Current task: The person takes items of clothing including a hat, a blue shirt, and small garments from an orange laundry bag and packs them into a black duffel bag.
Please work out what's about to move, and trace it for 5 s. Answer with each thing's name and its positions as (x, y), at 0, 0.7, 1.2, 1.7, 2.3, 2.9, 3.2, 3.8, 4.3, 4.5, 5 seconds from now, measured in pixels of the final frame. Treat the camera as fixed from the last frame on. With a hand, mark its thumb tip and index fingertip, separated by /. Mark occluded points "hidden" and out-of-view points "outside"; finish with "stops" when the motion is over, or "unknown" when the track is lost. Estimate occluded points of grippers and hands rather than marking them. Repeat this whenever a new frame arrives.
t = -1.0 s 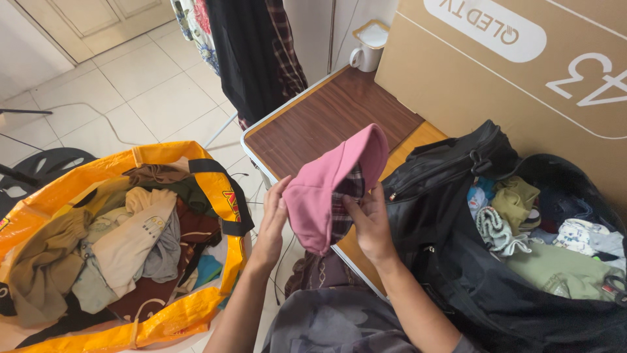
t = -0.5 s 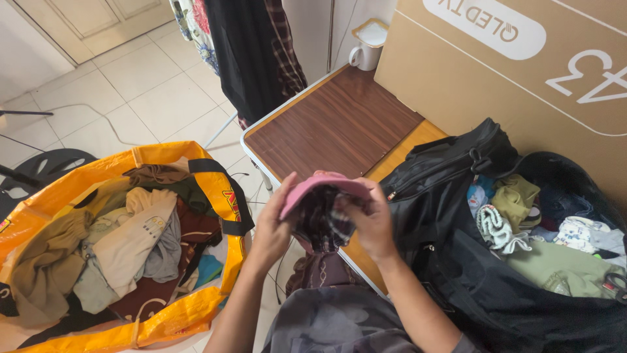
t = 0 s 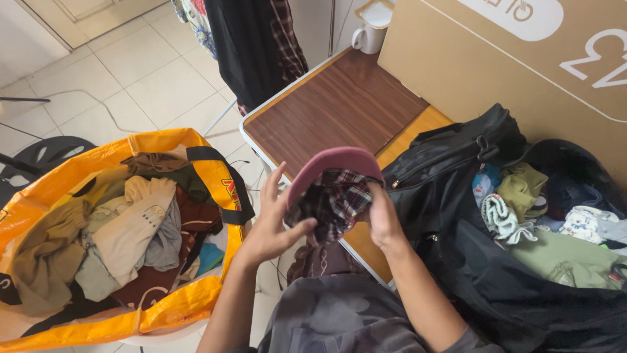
pink cap with plaid lining: (333, 191) (303, 197) (325, 191) (330, 198) (309, 193) (286, 187) (305, 199) (309, 199) (318, 191) (313, 194) (311, 204)
left hand: (305, 217)/(301, 177) (274, 192)/(274, 171) (301, 218)/(324, 198) (333, 224)/(310, 180) (302, 201)/(307, 194) (273, 191)/(273, 179) (296, 199)/(292, 183) (297, 199)/(298, 187) (310, 206)/(300, 180) (309, 205)/(308, 191) (312, 212)/(303, 187)
right hand: (370, 180)/(349, 181) (326, 207)/(329, 196) (358, 185)/(347, 176) (336, 202)/(339, 189) (327, 204)/(344, 176) (328, 205)/(335, 188) (334, 203)/(328, 193) (332, 208)/(334, 204) (343, 203)/(346, 199) (342, 205)/(345, 198) (324, 225)/(325, 189)

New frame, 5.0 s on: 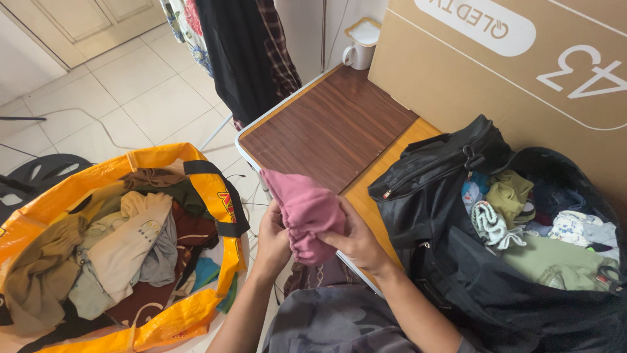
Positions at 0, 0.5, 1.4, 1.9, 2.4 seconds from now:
pink cap with plaid lining: (307, 214) (311, 217) (324, 208) (323, 202) (337, 186)
left hand: (307, 222)/(299, 198) (298, 209)/(299, 201) (317, 227)/(316, 210) (304, 226)/(304, 200) (326, 231)/(325, 192)
right hand: (319, 234)/(319, 199) (322, 232)/(321, 201) (342, 204)/(329, 199) (349, 191)/(333, 185) (357, 189)/(347, 180)

